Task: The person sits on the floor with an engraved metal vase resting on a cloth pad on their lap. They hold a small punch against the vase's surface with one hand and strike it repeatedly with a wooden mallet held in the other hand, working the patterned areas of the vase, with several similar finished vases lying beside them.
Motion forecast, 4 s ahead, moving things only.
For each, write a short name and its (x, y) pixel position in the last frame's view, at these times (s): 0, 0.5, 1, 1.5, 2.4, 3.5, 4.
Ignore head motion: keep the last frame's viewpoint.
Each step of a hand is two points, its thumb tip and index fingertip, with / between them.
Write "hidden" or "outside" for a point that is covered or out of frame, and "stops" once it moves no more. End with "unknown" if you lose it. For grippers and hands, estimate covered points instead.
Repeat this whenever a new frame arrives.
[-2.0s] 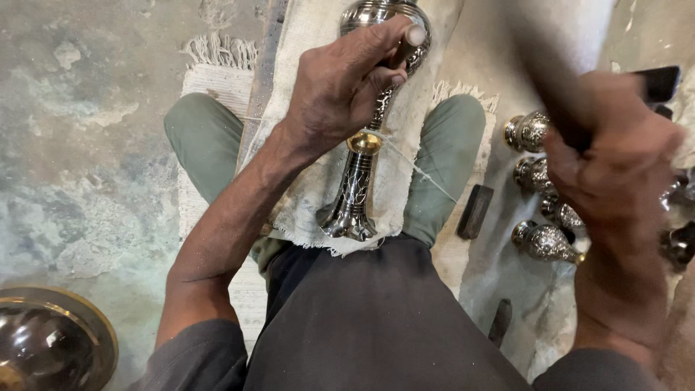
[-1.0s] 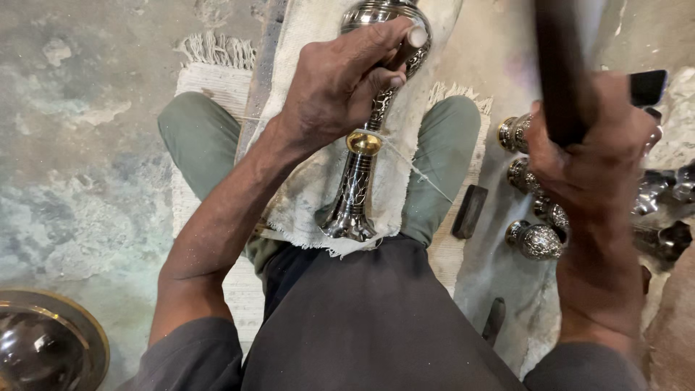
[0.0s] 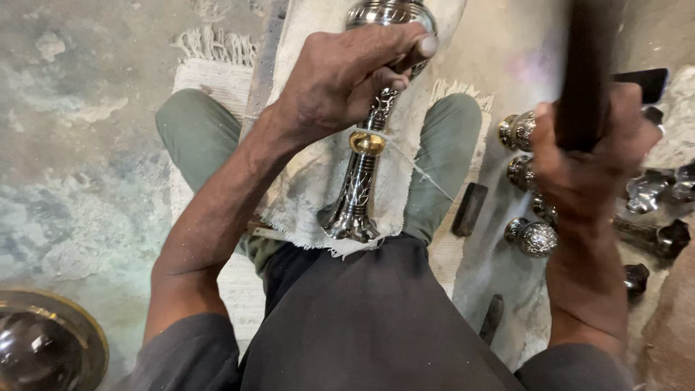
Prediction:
wooden mallet stick: (589, 60) (630, 63) (457, 63) (456, 63) (565, 82) (424, 81) (410, 61)
small metal punch: (413, 58) (414, 59) hidden hidden (400, 40) hidden hidden
left hand: (394, 63)/(421, 35) (398, 70)/(420, 44) (400, 71)/(418, 53) (382, 72)/(407, 45) (397, 58)/(413, 25) (370, 66)/(382, 34) (374, 70)/(372, 42)
right hand: (555, 103)/(580, 117) (534, 110)/(557, 105) (533, 123)/(550, 121) (534, 120)/(542, 126) (492, 163)/(539, 133) (549, 138)/(561, 101) (538, 137)/(562, 125)

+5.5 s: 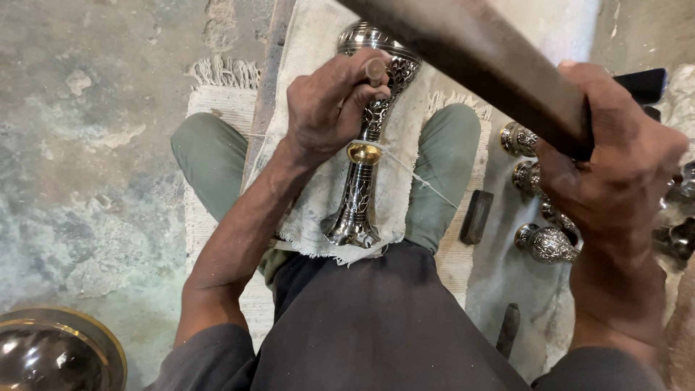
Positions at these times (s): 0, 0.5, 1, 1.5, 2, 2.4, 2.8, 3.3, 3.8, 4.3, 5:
wooden mallet stick: (478, 54) (434, 41) (401, 61) (417, 48) (435, 57) (478, 66) (515, 52) (433, 40) (418, 41) (437, 39) (435, 50)
small metal punch: (375, 74) (369, 73) hidden hidden hidden hidden (382, 50) hidden hidden hidden hidden
left hand: (381, 77)/(383, 53) (379, 87)/(375, 63) (377, 85)/(374, 76) (385, 83)/(379, 68) (383, 83)/(383, 69) (388, 76)/(383, 68) (388, 62)/(393, 26) (391, 69)/(381, 59) (387, 72)/(382, 64) (379, 65)/(389, 44) (370, 64)/(388, 44)
right hand: (558, 114)/(576, 87) (532, 111)/(554, 69) (536, 113)/(555, 84) (541, 105)/(542, 42) (553, 112)/(565, 53) (582, 125)/(586, 64) (591, 113)/(611, 82) (555, 83)/(570, 41) (556, 89)/(552, 47) (545, 87)/(562, 40) (552, 104)/(560, 51)

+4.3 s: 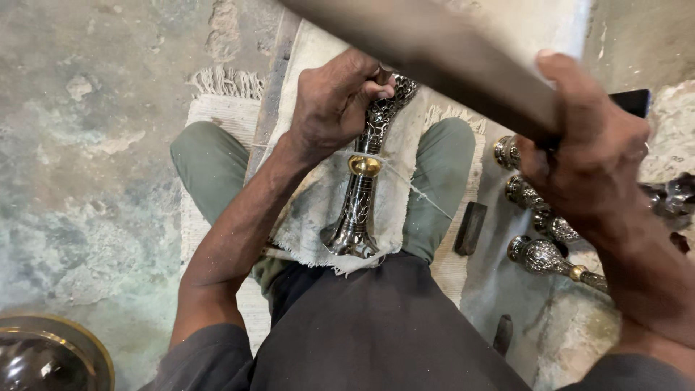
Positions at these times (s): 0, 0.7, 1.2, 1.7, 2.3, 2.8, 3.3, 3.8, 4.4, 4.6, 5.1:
wooden mallet stick: (434, 56) (432, 67) (441, 98) (567, 84) (490, 96) (533, 114) (547, 121) (593, 108) (450, 91) (456, 96) (483, 88)
small metal punch: hidden hidden hidden (361, 55) (414, 85) (408, 88) (405, 87) (407, 86) (402, 89) (407, 89) (419, 86)
left hand: (378, 79)/(388, 59) (369, 78)/(388, 60) (363, 83)/(373, 81) (371, 68)/(375, 44) (401, 94)/(430, 68) (392, 99)/(411, 76) (388, 97)/(412, 71) (391, 97)/(415, 70) (394, 99)/(423, 81) (399, 103)/(423, 80) (401, 100)/(431, 69)
right hand: (537, 105)/(553, 62) (543, 121)/(551, 71) (542, 123)/(546, 82) (492, 169)/(515, 138) (493, 169)/(522, 151) (501, 160)/(520, 158) (501, 156)/(512, 158) (508, 156)/(516, 157) (484, 150)/(499, 154) (487, 152)/(502, 162) (489, 145)/(508, 147)

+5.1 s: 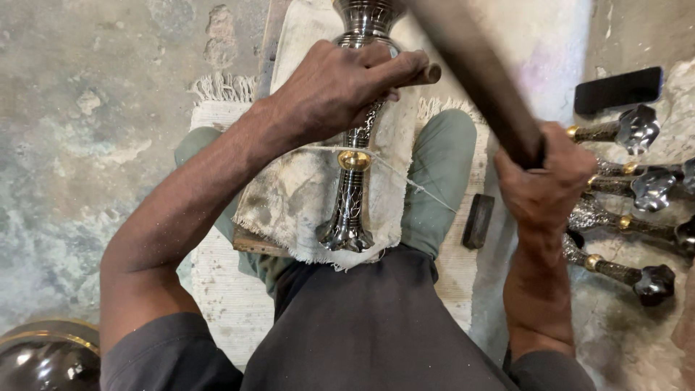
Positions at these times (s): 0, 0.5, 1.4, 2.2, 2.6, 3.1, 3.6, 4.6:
wooden mallet stick: (483, 76) (480, 74) (561, 67) (500, 70) (523, 86) (455, 66) (495, 74) (476, 85)
small metal punch: (415, 78) (417, 77) (393, 54) (393, 50) (394, 53) (389, 62) (402, 60) (401, 63)
left hand: (398, 93)/(426, 59) (399, 92)/(427, 64) (380, 70)/(401, 32) (382, 66)/(397, 32) (389, 68)/(400, 35) (385, 69)/(395, 48) (385, 75)/(401, 44) (385, 72)/(411, 46)
right hand: (493, 135)/(512, 135) (495, 139)/(517, 143) (512, 135)/(554, 102) (524, 115)/(536, 109) (512, 124)/(528, 110) (502, 134)/(518, 120) (506, 135)/(532, 105) (510, 154)/(525, 131)

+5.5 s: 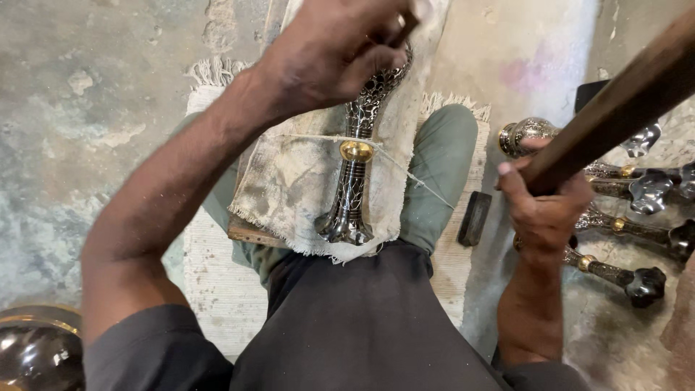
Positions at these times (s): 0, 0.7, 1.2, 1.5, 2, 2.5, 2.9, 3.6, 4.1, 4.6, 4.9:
wooden mallet stick: (619, 109) (504, 112) (540, 124) (567, 125) (521, 127) (569, 132) (492, 130) (581, 108) (494, 147) (514, 157) (481, 150)
small metal punch: (406, 26) (437, 71) (438, 75) (440, 78) (446, 80) (456, 76) (455, 72) (453, 86) (454, 94) stops
left hand: (404, 45)/(413, 23) (418, 77)/(455, 58) (420, 74)/(462, 60) (420, 73)/(453, 63) (418, 77)/(459, 63) (429, 77)/(474, 55) (435, 62)/(457, 53) (443, 80)/(481, 71) (431, 83)/(453, 71) (435, 82)/(466, 75) (430, 80)/(464, 76)
right hand: (505, 163)/(525, 148) (488, 145)/(505, 151) (496, 147)/(506, 144) (490, 140)/(500, 143) (490, 152)/(499, 151) (482, 149)/(493, 151) (466, 161)/(475, 161) (476, 156)/(504, 143) (453, 167)/(465, 171) (458, 141)/(472, 138) (454, 150)/(467, 152)

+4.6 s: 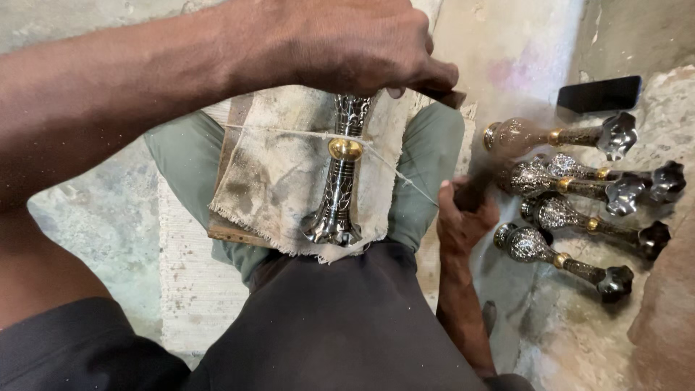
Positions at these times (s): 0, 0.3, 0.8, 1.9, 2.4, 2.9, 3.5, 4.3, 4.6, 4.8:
wooden mallet stick: (500, 157) (468, 149) (510, 164) (505, 186) (573, 129) (470, 62) (393, 90) (413, 82) stops
small metal punch: (441, 95) (440, 95) (437, 96) (433, 100) (340, 23) (342, 60) hidden hidden hidden hidden
left hand: (425, 78)/(456, 73) (420, 77)/(454, 74) (422, 79)/(454, 76) (423, 93)/(435, 81) (363, 34)/outside (362, 55)/(351, 29) (374, 94)/(346, 41) (339, 75)/(347, 56) (340, 67)/(341, 40) (340, 69)/(343, 41)
right hand: (446, 140)/(460, 137) (441, 148)/(454, 151) (441, 162)/(452, 161) (429, 156)/(442, 156) (461, 164)/(486, 143) (503, 122)/(545, 105) (537, 87)/(558, 68) (528, 82)/(550, 63) (528, 87)/(546, 56) (533, 102)/(552, 60)

